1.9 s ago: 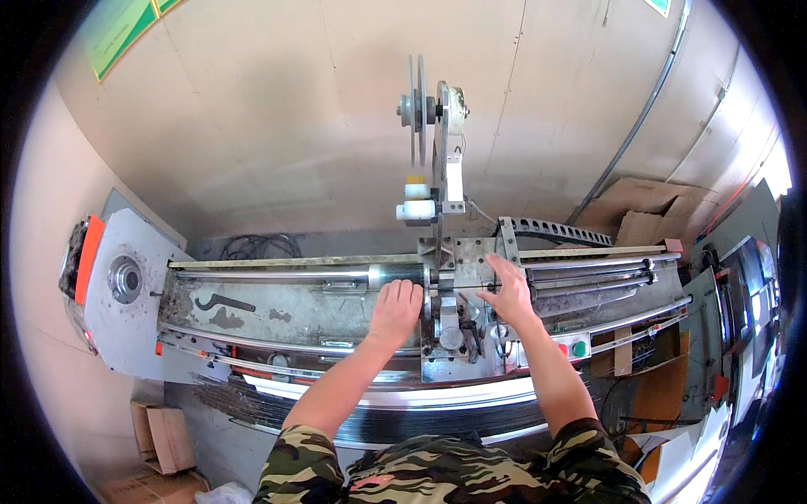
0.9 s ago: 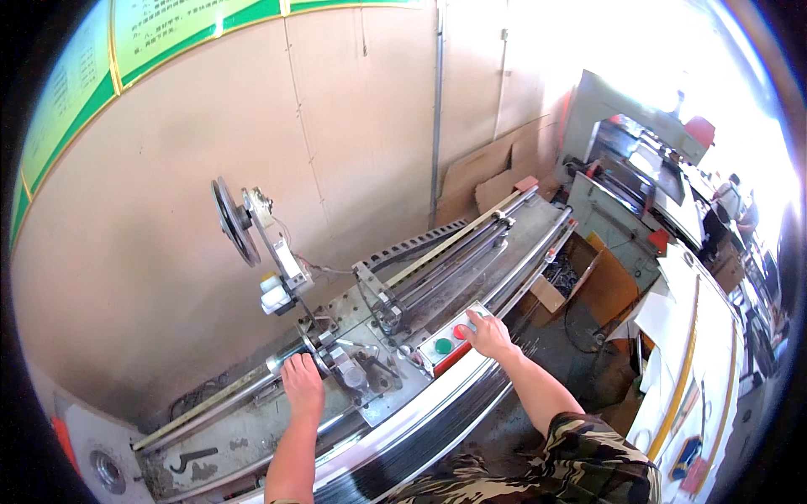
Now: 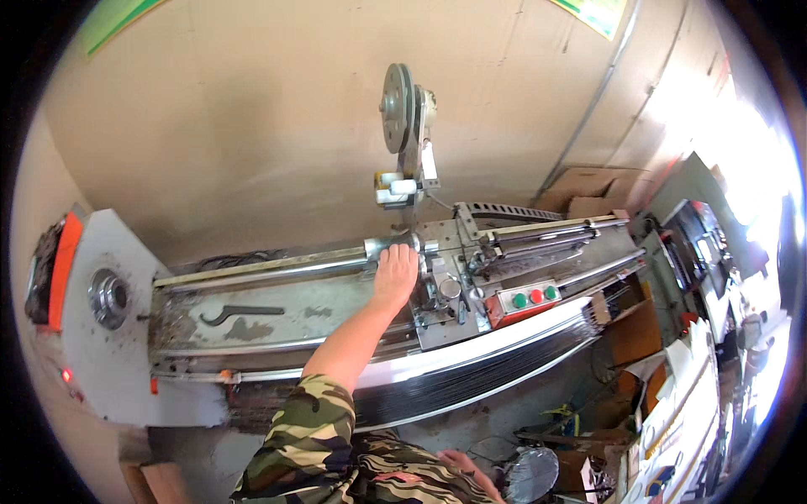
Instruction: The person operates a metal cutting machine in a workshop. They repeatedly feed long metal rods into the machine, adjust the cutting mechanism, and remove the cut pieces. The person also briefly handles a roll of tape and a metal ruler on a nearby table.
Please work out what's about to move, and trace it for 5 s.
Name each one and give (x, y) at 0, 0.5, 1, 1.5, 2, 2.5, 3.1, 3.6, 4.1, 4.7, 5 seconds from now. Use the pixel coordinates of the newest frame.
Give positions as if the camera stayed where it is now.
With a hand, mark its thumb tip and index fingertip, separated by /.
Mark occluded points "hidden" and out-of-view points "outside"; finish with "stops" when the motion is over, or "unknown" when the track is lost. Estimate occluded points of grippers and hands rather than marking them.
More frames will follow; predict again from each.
left hand: (406, 266)/(406, 259) (401, 261)/(405, 251) (421, 240)/(422, 234) (425, 244)/(426, 238) (426, 248)/(428, 240) (424, 246)/(413, 227) (397, 175)/(394, 174) (398, 177)/(395, 176) (397, 178)/(395, 177) (398, 183)/(396, 182) (400, 184)/(397, 184)
right hand: (438, 451)/(435, 458) (502, 456)/(496, 462) (559, 330)/(554, 330) (529, 305)/(531, 286) (464, 248)/(468, 234) (445, 251)/(453, 245) (444, 254)/(452, 244) stops

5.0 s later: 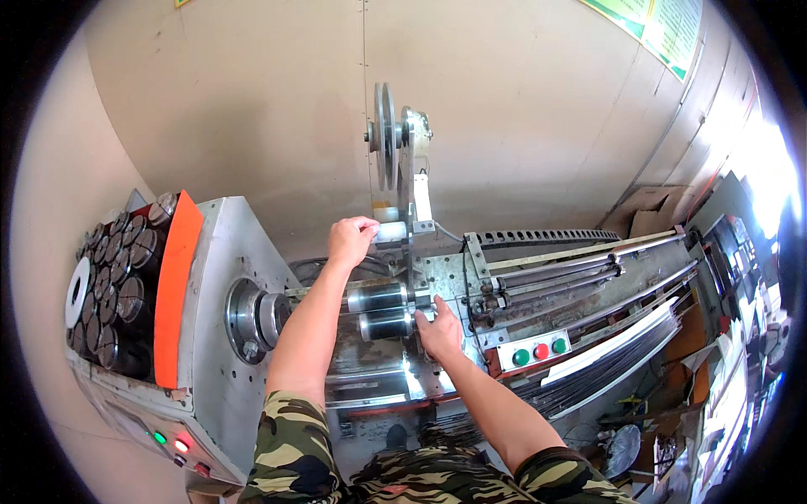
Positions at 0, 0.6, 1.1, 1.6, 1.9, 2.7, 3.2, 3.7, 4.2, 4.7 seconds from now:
left hand: (376, 227)/(376, 224) (381, 227)/(381, 224) (377, 232)/(378, 231) (350, 323)/(352, 293) (347, 316)/(354, 293) (348, 312)/(357, 291) (350, 310)/(359, 288) (351, 311)/(360, 289) (337, 318)/(344, 298) (339, 318)/(347, 297)

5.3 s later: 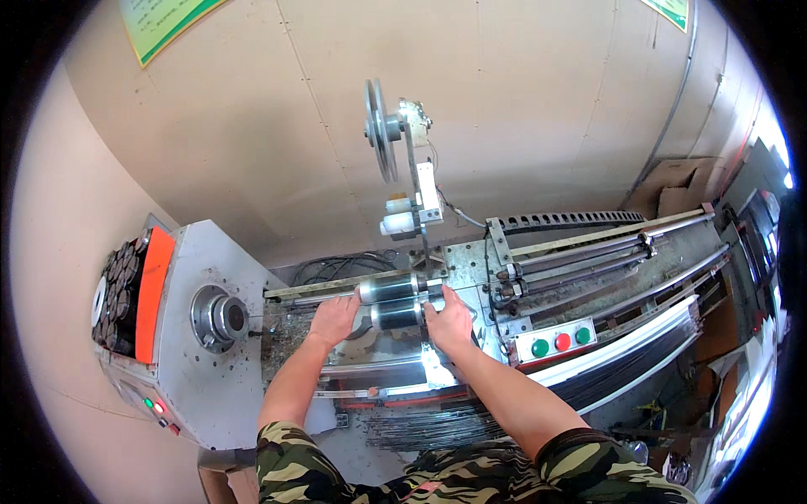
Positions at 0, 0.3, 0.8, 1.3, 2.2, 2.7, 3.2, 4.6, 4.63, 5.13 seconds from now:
left hand: (349, 312)/(357, 289) (351, 310)/(359, 288) (354, 310)/(361, 287) (356, 310)/(365, 286) (365, 308)/(373, 284) (368, 308)/(377, 284) (371, 308)/(380, 283) (379, 307)/(388, 282) stops
right hand: (429, 304)/(447, 287) (429, 304)/(448, 287) (431, 302)/(451, 284) (436, 301)/(453, 285) (446, 299)/(463, 282) (452, 300)/(467, 284) unknown

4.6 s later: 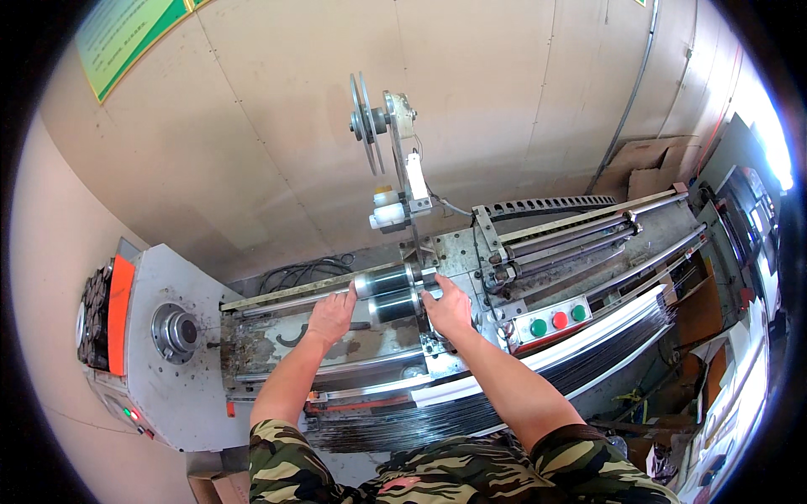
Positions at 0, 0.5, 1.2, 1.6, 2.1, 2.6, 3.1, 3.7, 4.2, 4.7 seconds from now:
left hand: (345, 309)/(352, 284) (350, 308)/(356, 283) (356, 308)/(362, 282) (359, 306)/(365, 281) (363, 306)/(369, 281) (367, 306)/(374, 280) (373, 305)/(380, 278) (379, 303)/(385, 276) stops
right hand: (425, 293)/(439, 277) (431, 293)/(444, 275) (437, 291)/(450, 276) (440, 290)/(452, 275) (444, 290)/(455, 275) (450, 289)/(460, 273) (456, 287)/(466, 272) (461, 285)/(471, 270) (461, 287)/(469, 272) (461, 287)/(465, 274)

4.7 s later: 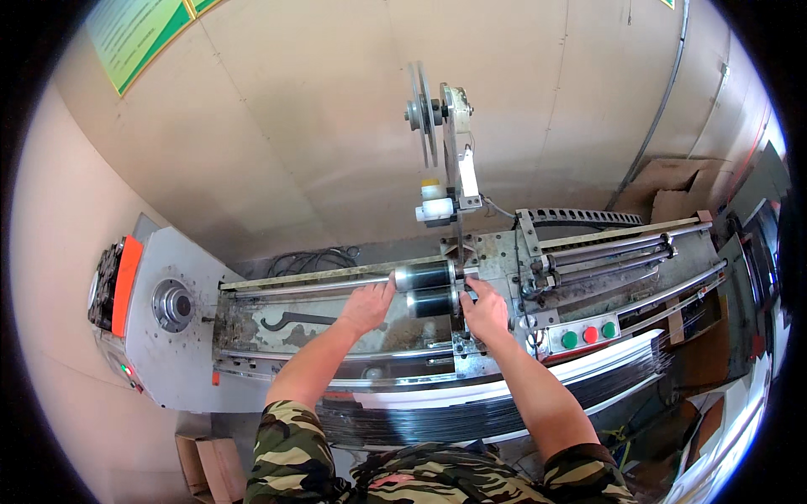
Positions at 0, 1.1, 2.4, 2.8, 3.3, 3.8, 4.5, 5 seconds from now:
long thin black rod: (340, 300) (340, 300) (340, 300) (340, 300) (340, 300) (333, 301) (315, 299) (291, 297)
left hand: (384, 299)/(391, 274) (396, 298)/(405, 272) (408, 297)/(415, 271) (412, 297)/(418, 270) (420, 295)/(427, 270) (429, 295)/(436, 269) (447, 294)/(451, 268) (396, 308)/(398, 290)
right hand: (463, 295)/(469, 281) (476, 291)/(479, 279) (488, 288)/(490, 278) (491, 288)/(488, 279) (499, 287)/(493, 277) (522, 279)/(525, 269) (477, 325)/(477, 320) (457, 280)/(450, 279)

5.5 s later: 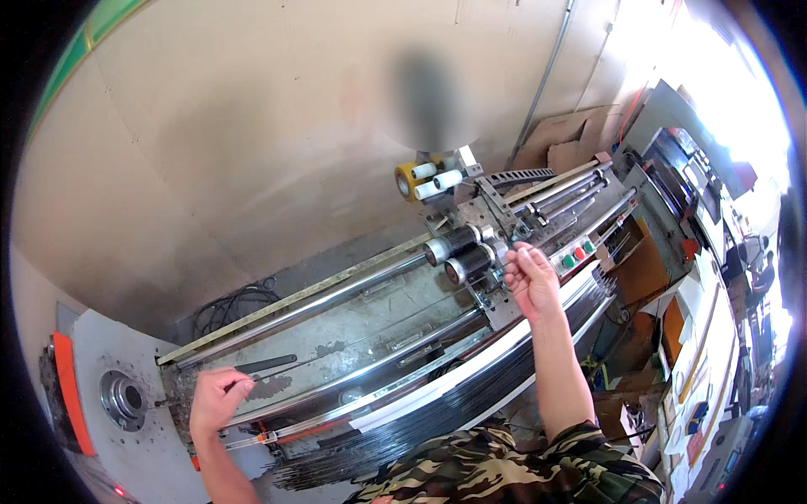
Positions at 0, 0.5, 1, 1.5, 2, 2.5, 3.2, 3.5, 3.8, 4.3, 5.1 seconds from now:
long thin black rod: (347, 340) (361, 387) (438, 379) (438, 387) (433, 384) (436, 365) (411, 378) (417, 377) (437, 373) (462, 373) (476, 367)
left hand: (248, 387)/(249, 385) (300, 422)/(298, 418) (354, 431)/(352, 426) (363, 446)/(357, 442) (354, 440)/(344, 438) (305, 425)/(295, 426) (267, 449)/(257, 451) (271, 447)/(260, 449) (308, 437)/(298, 443) (351, 439)/(347, 433) (398, 422)/(395, 421)
right hand: (523, 251)/(516, 245) (447, 345)/(442, 330) (532, 321)/(524, 303) (529, 331)/(525, 308) (543, 308)/(537, 289) (571, 285)/(568, 274) (555, 289)/(550, 275) (557, 290)/(551, 274) (556, 299)/(551, 282) (574, 292)/(568, 275) (559, 303)/(554, 284)

